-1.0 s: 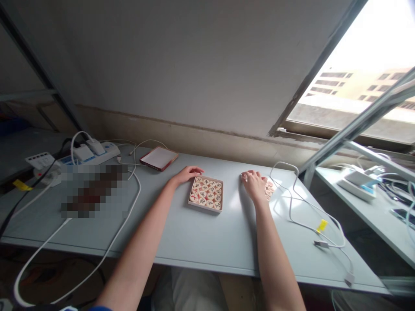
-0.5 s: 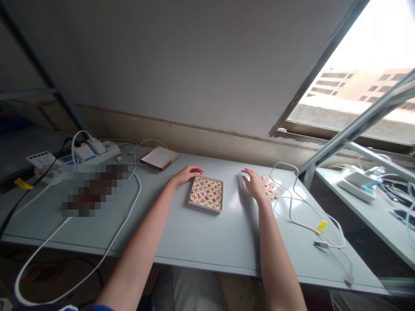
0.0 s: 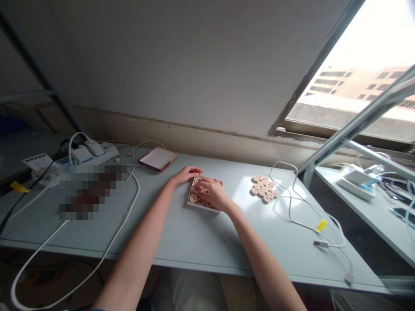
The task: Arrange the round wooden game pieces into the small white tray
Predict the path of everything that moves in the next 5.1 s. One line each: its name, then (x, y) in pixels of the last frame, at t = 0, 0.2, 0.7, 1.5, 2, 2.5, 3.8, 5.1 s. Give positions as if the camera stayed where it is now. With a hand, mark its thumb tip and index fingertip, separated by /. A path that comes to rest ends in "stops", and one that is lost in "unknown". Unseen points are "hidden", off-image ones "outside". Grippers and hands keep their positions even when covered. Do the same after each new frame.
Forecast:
round wooden game piece: (202, 189) (218, 177) hidden hidden hidden hidden hidden hidden
round wooden game piece: hidden hidden hidden hidden hidden hidden (217, 191) (251, 186)
right hand: (200, 192)/(195, 188) (220, 179)/(217, 175) (231, 182)/(226, 177) (249, 184)/(248, 182) (216, 185)/(218, 184) (217, 182)/(220, 183) (216, 189)/(218, 191) (246, 186)/(247, 182)

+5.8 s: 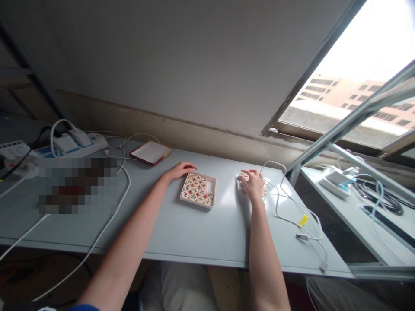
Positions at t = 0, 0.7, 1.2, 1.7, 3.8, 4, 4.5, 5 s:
right hand: (241, 174)/(241, 172) (212, 185)/(212, 182) (209, 187)/(212, 185) (214, 185)/(216, 182) unknown

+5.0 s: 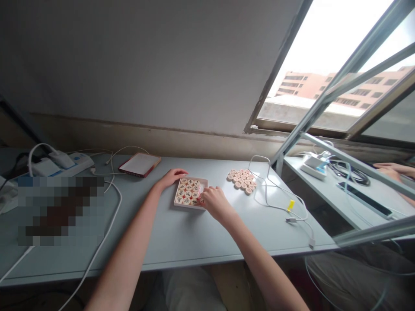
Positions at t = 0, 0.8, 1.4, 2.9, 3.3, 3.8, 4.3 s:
round wooden game piece: (200, 200) (229, 183) (228, 181) (228, 181) (228, 181) hidden hidden
round wooden game piece: hidden hidden hidden (200, 187) (200, 189) (220, 173) hidden
right hand: (204, 199)/(205, 203) (230, 181)/(230, 181) (196, 184)/(195, 181) (201, 190)/(193, 188) (205, 192)/(195, 189) (218, 173)/(218, 172) (202, 198)/(198, 193)

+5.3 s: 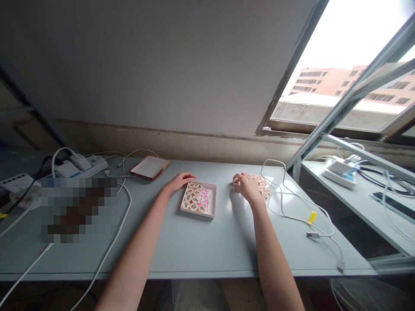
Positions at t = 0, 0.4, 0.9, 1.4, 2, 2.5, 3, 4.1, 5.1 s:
round wooden game piece: hidden (202, 210) (211, 195) (233, 185) hidden hidden hidden hidden hidden
round wooden game piece: hidden hidden hidden (199, 187) (208, 177) (233, 174) (233, 175) hidden hidden
right hand: (236, 183)/(233, 181) (226, 187)/(223, 182) (210, 201)/(210, 196) (229, 187)/(229, 185) (209, 180)/(210, 175) (229, 173)/(227, 168) (202, 191)/(203, 187) (209, 192)/(208, 188) (196, 214)/(194, 206)

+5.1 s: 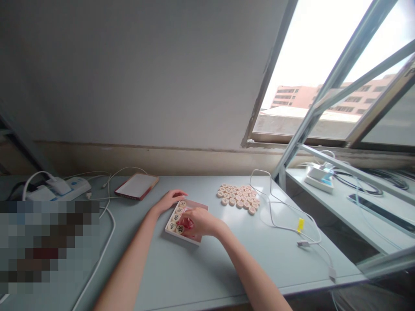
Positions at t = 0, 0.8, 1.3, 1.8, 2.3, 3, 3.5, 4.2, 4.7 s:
small white square tray: (186, 222) (186, 227) (185, 229) (186, 228) (184, 230) (186, 227) stops
round wooden game piece: hidden (185, 206) (191, 206) (220, 187) (218, 186) hidden hidden hidden hidden
round wooden game piece: hidden hidden hidden hidden (179, 213) (191, 200) (215, 188) hidden hidden
round wooden game piece: hidden hidden hidden hidden hidden (181, 226) (181, 226) (201, 196) (213, 193)
right hand: (186, 234)/(184, 225) (190, 212)/(186, 204) (189, 207)/(190, 202) (220, 185)/(221, 182) (180, 219)/(177, 214) (192, 205)/(192, 197) (213, 189)/(214, 187) (200, 203)/(199, 198) (212, 195)/(210, 190)

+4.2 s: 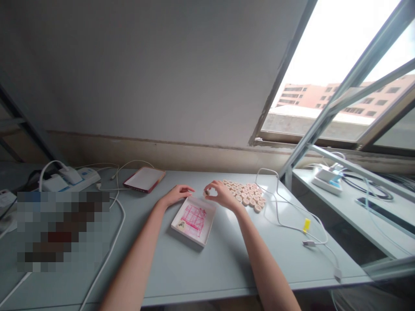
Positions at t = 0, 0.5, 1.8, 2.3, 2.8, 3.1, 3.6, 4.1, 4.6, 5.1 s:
folded pink-printed plastic game sheet: (194, 219) (194, 219) (194, 219) (194, 219) (194, 219) (194, 219) (196, 220) (232, 228) (235, 229) (222, 207)
round wooden game piece: (207, 192) (219, 189) hidden hidden hidden hidden hidden hidden hidden hidden
round wooden game piece: (181, 225) (181, 225) (209, 196) (223, 193) (220, 196) hidden hidden hidden hidden hidden
left hand: (192, 195)/(195, 193) (193, 195)/(195, 193) (193, 196)/(196, 193) (191, 205)/(197, 193) (190, 206)/(197, 194) (190, 202)/(196, 195) (191, 199)/(194, 192) (189, 190)/(192, 186) (186, 181)/(190, 180) (181, 177)/(186, 180)
right hand: (207, 198)/(206, 193) (218, 191)/(217, 186) (209, 202)/(208, 196) (223, 198)/(220, 192) (219, 198)/(219, 194) (216, 196)/(215, 193) (198, 220)/(192, 207) (232, 218)/(232, 211) (241, 225)/(245, 220) (228, 200)/(227, 196)

